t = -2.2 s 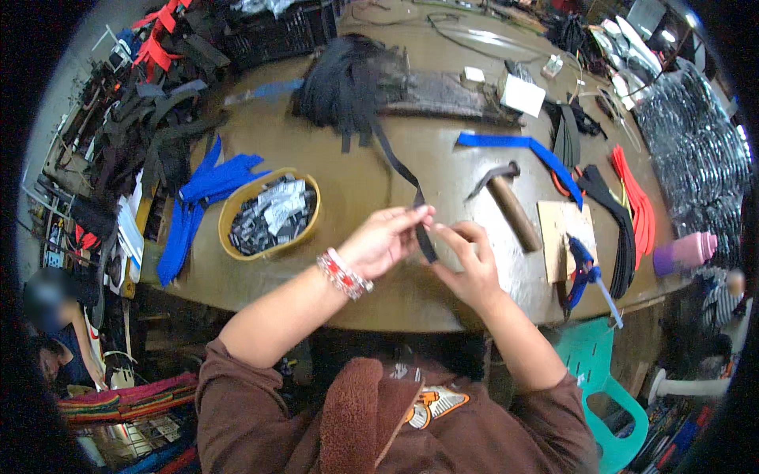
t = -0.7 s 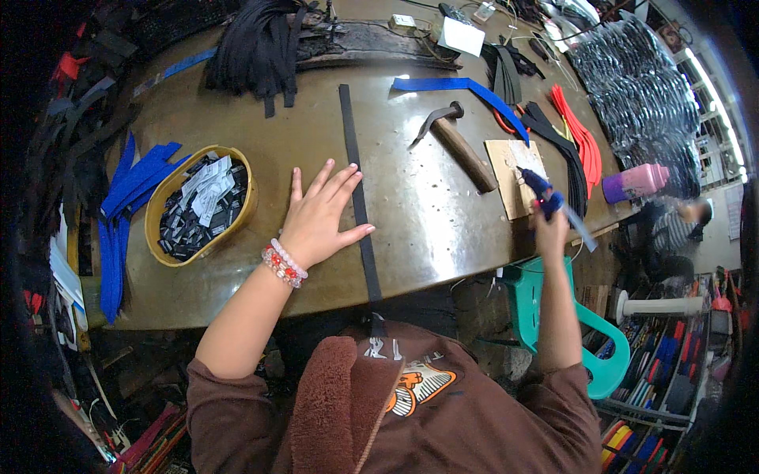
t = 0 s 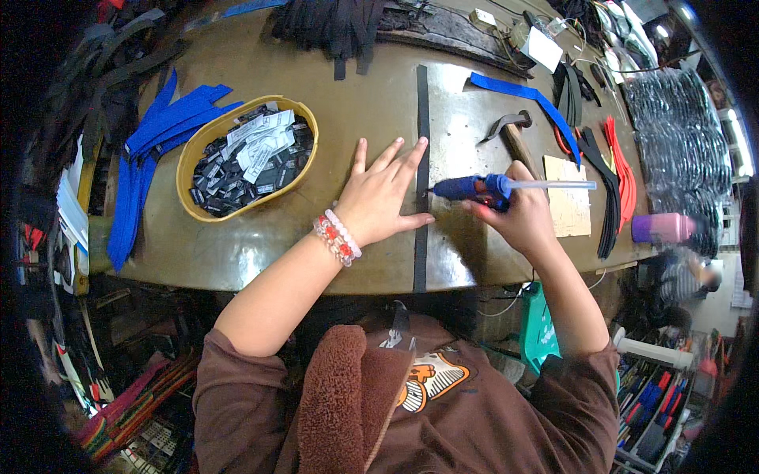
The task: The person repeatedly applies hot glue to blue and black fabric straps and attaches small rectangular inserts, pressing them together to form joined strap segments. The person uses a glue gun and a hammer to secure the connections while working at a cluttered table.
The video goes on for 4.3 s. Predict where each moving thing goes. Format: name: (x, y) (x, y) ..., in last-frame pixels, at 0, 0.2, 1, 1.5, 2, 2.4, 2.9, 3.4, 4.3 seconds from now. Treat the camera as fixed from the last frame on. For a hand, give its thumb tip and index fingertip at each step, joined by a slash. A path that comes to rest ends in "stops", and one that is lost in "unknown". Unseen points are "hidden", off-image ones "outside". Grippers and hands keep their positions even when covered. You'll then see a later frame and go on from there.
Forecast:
blue V-shaped strap: (535, 92) (535, 92) (535, 97) (471, 185) (413, 184) (424, 189) (419, 182) (423, 184) (415, 183)
blue hot glue gun: (477, 190) (474, 180) (553, 212) (587, 228) (587, 228) (587, 228) (520, 183) (476, 173) (585, 226)
left hand: (428, 220)/(420, 143) (427, 220)/(419, 142) (393, 168)/(384, 122) (457, 178)/(452, 159) (399, 185)/(392, 174) (408, 202)/(423, 187) (404, 185)/(409, 157) (408, 188)/(414, 159) (204, 159)/(200, 153)
right hand: (469, 204)/(488, 185) (480, 200)/(492, 182) (543, 109)/(552, 104) (507, 210)/(508, 201) (433, 191)/(433, 179) (569, 241)/(587, 248) (516, 202)/(529, 182) (465, 191)/(483, 177) (544, 247)/(553, 238)

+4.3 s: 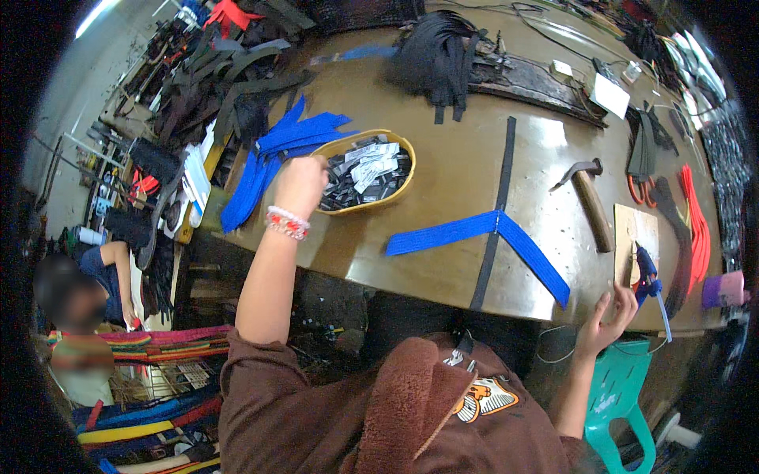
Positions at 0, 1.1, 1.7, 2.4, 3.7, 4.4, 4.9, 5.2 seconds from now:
black fabric strap: (502, 201) (502, 201) (502, 201) (503, 207) (503, 185) (548, 205) (541, 237) (534, 185)
blue V-shaped strap: (498, 222) (490, 221) (493, 222) (492, 233) (506, 233) (522, 252) (502, 277) (503, 201)
wooden-handled hammer: (591, 204) (591, 204) (591, 204) (591, 204) (591, 204) (547, 276) (597, 234) (599, 228)
small black label: hidden (401, 155) (486, 221) (491, 224) hidden hidden (498, 272) hidden
left hand: (323, 169)/(321, 164) (397, 162)/(395, 159) (485, 218)/(476, 207) (481, 235)/(491, 224) (478, 247)/(495, 236) (510, 327)/(536, 280) (507, 316)/(518, 298) (470, 195)/(479, 210)
right hand: (606, 295)/(616, 287) (529, 251)/(528, 249) (528, 252)/(527, 250) (501, 241)/(503, 234) (504, 224)/(502, 213) (552, 299)/(558, 260) (587, 257)/(599, 227) (596, 247)/(604, 220)

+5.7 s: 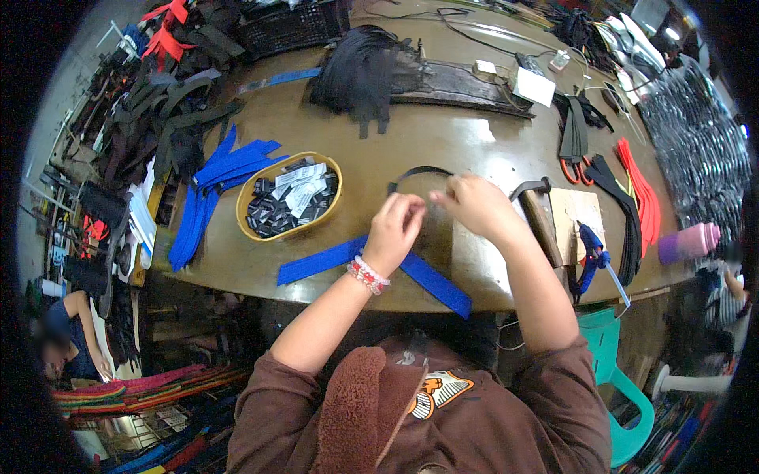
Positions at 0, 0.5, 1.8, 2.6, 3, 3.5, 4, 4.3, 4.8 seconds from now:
black fabric strap: (413, 172) (432, 186) (433, 235) (430, 251) stops
blue V-shaped strap: (401, 252) (440, 239) (437, 231) stops
blue hot glue gun: (592, 251) (592, 251) (592, 251) (592, 251) (592, 251) (592, 251) (605, 224) (478, 240) (464, 234)
small white printed label: hidden hidden hidden (366, 206) (441, 245) (451, 263) (416, 236) (416, 224) (415, 228)
left hand: (419, 208)/(416, 201) (432, 234)/(428, 225) (418, 267)/(425, 265) (349, 200)/(347, 194) (433, 252)/(425, 228) (435, 261)/(437, 250) (405, 233)/(407, 231) (403, 225)/(408, 222) (400, 228)/(405, 225)
right hand: (429, 206)/(454, 206) (454, 224)/(469, 223) (451, 250)/(440, 226) (424, 251)/(423, 231) (448, 254)/(448, 238) (466, 267)/(467, 256) (596, 234)/(608, 233) (479, 259)/(493, 246) (478, 243)/(491, 231)

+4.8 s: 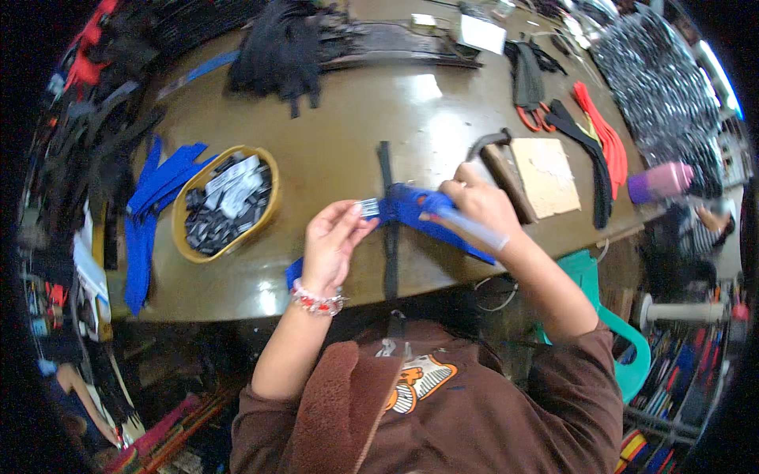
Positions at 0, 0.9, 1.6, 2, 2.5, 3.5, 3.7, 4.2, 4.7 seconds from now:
black fabric strap: (391, 230) (391, 230) (395, 229) (383, 203) (389, 151) (381, 172) (152, 151) hidden hidden
blue V-shaped strap: (390, 207) (387, 207) (392, 204) (391, 209) (392, 209) (398, 232) (144, 154) (144, 217) (147, 215)
blue hot glue gun: (425, 204) (565, 201) stops
wooden-handled hammer: (504, 175) (504, 175) (504, 175) (504, 175) (500, 167) (496, 167) (490, 168) (485, 171) (473, 119)
small white printed label: (369, 207) (400, 209) (397, 209) (397, 208) (398, 203) hidden hidden hidden hidden
left hand: (352, 210)/(357, 205) (381, 225)/(383, 209) (380, 239)/(387, 222) (392, 190)/(385, 185) (416, 244)/(400, 188) (372, 243)/(374, 227) (137, 181)/(146, 184) (161, 224)/(128, 214) (152, 234)/(142, 226)
right hand: (441, 210)/(454, 195) (404, 212)/(412, 213) (418, 235)/(408, 222) (414, 241)/(406, 227) (503, 166)/(511, 136) (496, 183)/(505, 158) (493, 185)/(502, 162) (488, 193)/(496, 172) (469, 135)/(483, 121)

